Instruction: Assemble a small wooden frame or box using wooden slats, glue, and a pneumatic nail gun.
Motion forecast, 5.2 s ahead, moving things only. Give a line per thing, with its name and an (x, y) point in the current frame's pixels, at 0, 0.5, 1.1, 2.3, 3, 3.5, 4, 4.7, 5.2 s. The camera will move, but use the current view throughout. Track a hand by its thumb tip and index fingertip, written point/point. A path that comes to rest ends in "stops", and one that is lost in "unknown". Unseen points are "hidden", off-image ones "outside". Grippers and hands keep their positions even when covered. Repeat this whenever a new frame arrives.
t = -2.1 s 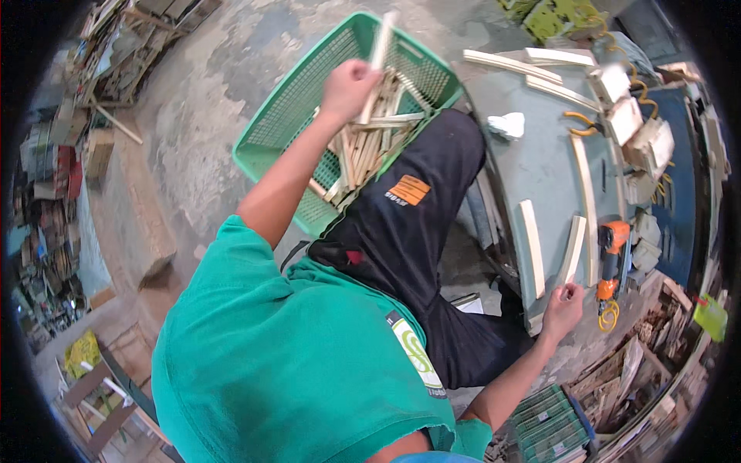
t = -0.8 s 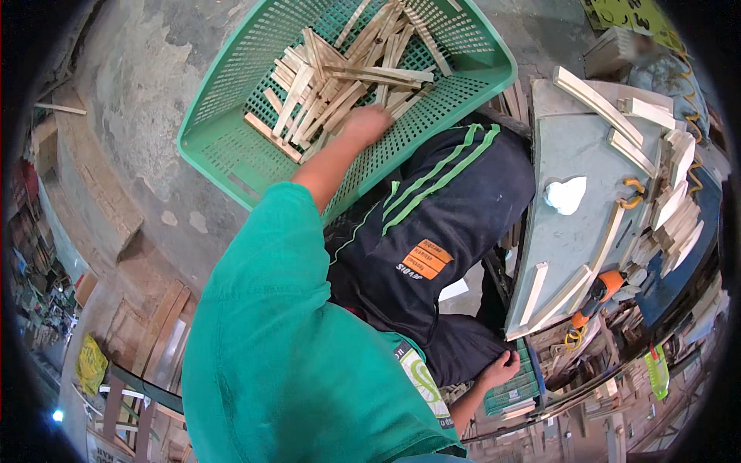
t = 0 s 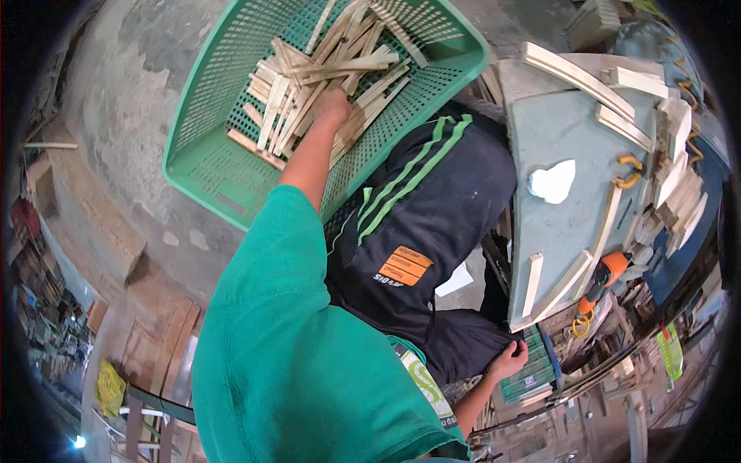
left hand: (345, 102)/(341, 100) (358, 121)/(351, 114) (363, 121)/(355, 122) (375, 107)/(372, 101) (363, 103)/(365, 109) (327, 150)/(322, 152) (329, 155)/(327, 152) (329, 136)/(334, 140) (295, 122)/(297, 116)

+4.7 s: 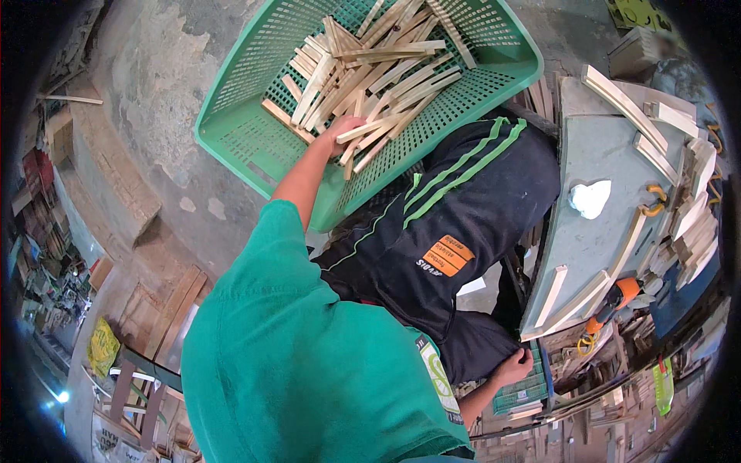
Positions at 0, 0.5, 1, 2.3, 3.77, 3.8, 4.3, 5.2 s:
thin wooden slat: hidden (338, 90) (543, 306) (511, 358) (503, 366) (503, 366) (501, 365) (488, 344)
thin wooden slat: hidden (326, 102) (424, 91) (487, 205) (478, 210) (478, 209) (475, 210) (350, 95)
left hand: (366, 122)/(370, 127) (338, 102)/(340, 97) (505, 341)/(531, 305) (554, 366)/(575, 344) (554, 366)/(573, 337) (555, 365)/(574, 336) (554, 364)/(571, 337) (526, 345)/(549, 317)
right hand: (523, 349)/(529, 351) (527, 350)/(531, 350) (452, 345)/(480, 345) (458, 360)/(470, 357) (440, 368)/(466, 379) (441, 368)/(466, 379) (439, 367)/(463, 379) (476, 345)/(488, 345)

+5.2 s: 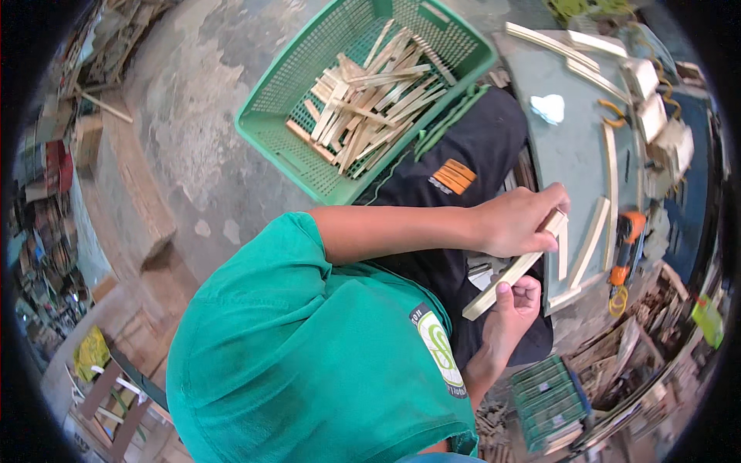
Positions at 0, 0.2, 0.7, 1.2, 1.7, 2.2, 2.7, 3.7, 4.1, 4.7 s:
thin wooden slat: (515, 266) (541, 259) (553, 251) (566, 245) (595, 239) (582, 237) (580, 236) (564, 201) (572, 198) (572, 198)
thin wooden slat: hidden hidden hidden hidden hidden hidden hidden (401, 63) (544, 219) (546, 295)
thin wooden slat: hidden hidden hidden hidden hidden hidden hidden (395, 62) (531, 210) (542, 286)
left hand: (552, 242)/(559, 203) (493, 116)/(485, 98) (389, 150)/(381, 146) (404, 140)/(399, 143) (410, 136)/(404, 141) (416, 125)/(408, 128) (428, 117)/(424, 119) (402, 14)/(413, 11) (563, 185)/(584, 149) (588, 273)/(601, 252)
right hand: (504, 282)/(516, 282) (524, 268)/(535, 268) (538, 245)/(549, 249) (551, 237)/(563, 240) (586, 231)/(594, 232) (575, 231)/(583, 234) (574, 234)/(582, 234) (558, 209)/(567, 204) (505, 240)/(520, 234) (521, 302)/(531, 299)

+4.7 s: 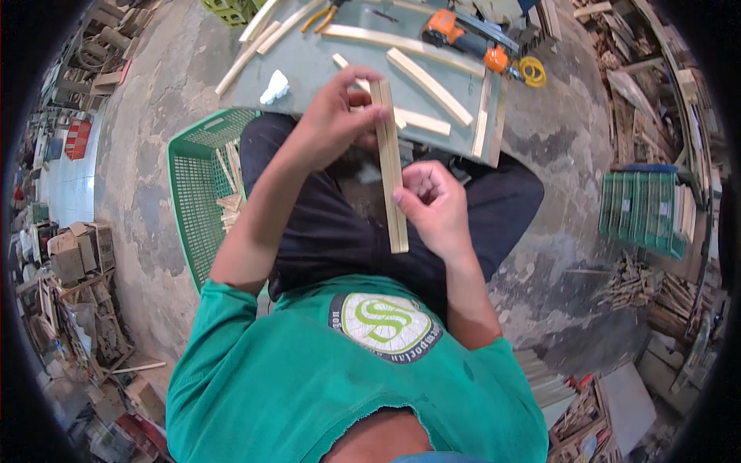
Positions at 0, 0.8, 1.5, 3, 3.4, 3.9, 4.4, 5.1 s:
pair of thin wooden slats: (430, 86) (430, 86) (430, 86) (430, 86) (419, 82) (325, 67) (320, 73) (320, 73)
thin wooden slat: (394, 166) (396, 159) (414, 128) (367, 81) (374, 86) stops
left hand: (389, 109)/(384, 85) (380, 94)/(374, 77) (369, 89)/(374, 71) (268, 226)/(267, 228) (238, 185)/(238, 184) (272, 38)/(277, 39) outside/(330, 3) outside/(347, 2)
right hand: (395, 195)/(403, 181) (412, 245)/(414, 206) (430, 181)/(438, 175) (391, 121)/(396, 110) (435, 110)/(439, 96) (334, 90)/(341, 79) (399, 1)/outside outside

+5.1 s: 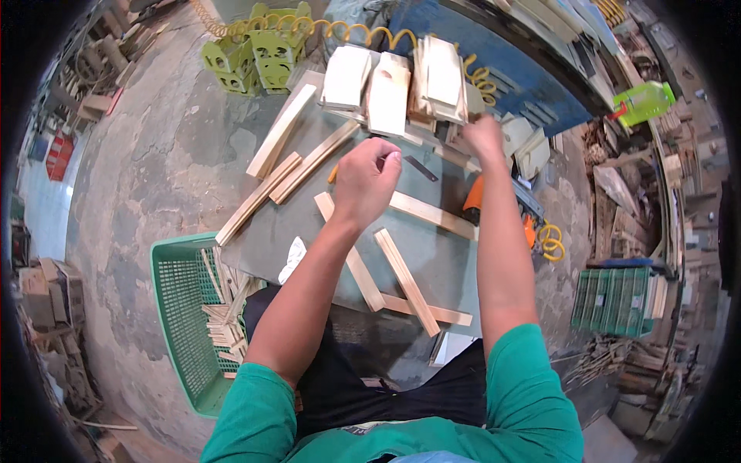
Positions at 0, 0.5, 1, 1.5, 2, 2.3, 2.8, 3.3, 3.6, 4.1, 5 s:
bunch of flat wooden boards: (442, 74) (440, 69) (452, 78) (444, 59) (486, 60) (455, 91) (371, 140) (354, 149) (345, 152) (352, 148) (388, 149)
flat wooden board: hidden hidden hidden hidden hidden hidden hidden (395, 112) (370, 122) (431, 120) (391, 123)
left hand: (396, 155)/(395, 156) (396, 149)/(395, 149) (395, 151)/(395, 155) (394, 150)/(394, 153) (392, 144)/(391, 146) (393, 128)/(398, 127) (329, 114)/(372, 111) (314, 112)/(373, 114) (311, 113)/(357, 106) (299, 111)/(344, 102) (325, 108)/(366, 118)
right hand: (460, 120)/(480, 115) (433, 86)/(469, 68) (478, 82)/(487, 95) (435, 87)/(475, 60) (480, 72)/(482, 60) (462, 114)/(435, 96) (409, 135)/(401, 121) (382, 137)/(393, 115) (375, 171)/(397, 119) (422, 159)/(412, 135) (422, 161)/(387, 151)

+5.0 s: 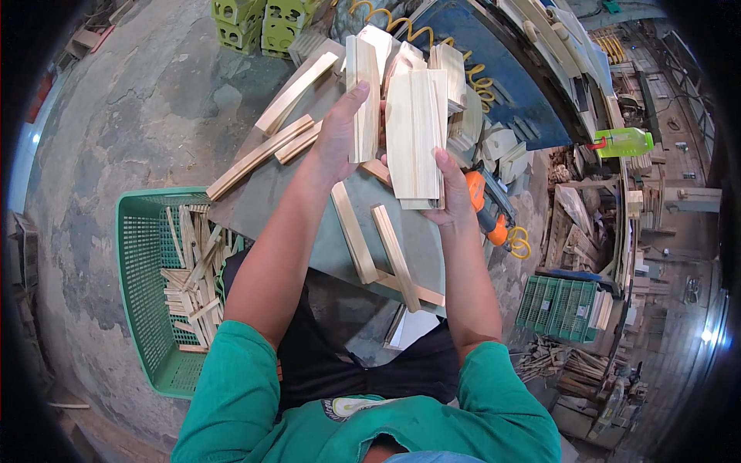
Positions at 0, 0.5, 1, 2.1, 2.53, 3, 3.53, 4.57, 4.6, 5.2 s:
bunch of flat wooden boards: (405, 133) (366, 118) (351, 114) (343, 115) (344, 114) (345, 114) (346, 116) (361, 115) (369, 116) (388, 100)
flat wooden board: (417, 110) (396, 107) (481, 112) (475, 97) hidden hidden hidden hidden hidden hidden
flat wooden board: hidden hidden (450, 78) (441, 79) (473, 81) (475, 97) hidden hidden hidden hidden
flat wooden board: hidden hidden hidden hidden (441, 79) (441, 76) (478, 104) hidden hidden hidden
flat wooden board: hidden hidden hidden hidden hidden hidden (440, 82) (439, 145) (423, 141) (424, 243)
left hand: (360, 80)/(389, 100) (370, 100)/(373, 96) (340, 85)/(368, 85) (336, 83)/(362, 84) (331, 84)/(362, 84) (335, 86)/(365, 89) (336, 86)/(363, 88) (348, 88)/(387, 92) (355, 89)/(392, 94) (402, 99)/(383, 92)
right hand: (442, 150)/(401, 134) (378, 145)/(399, 116) (474, 108)/(492, 114) (451, 97)/(471, 97) (485, 98)/(474, 98) (449, 95)/(465, 95) (480, 114)/(494, 114) (494, 88)/(487, 84) (469, 85)/(466, 84) (460, 210)/(445, 208)

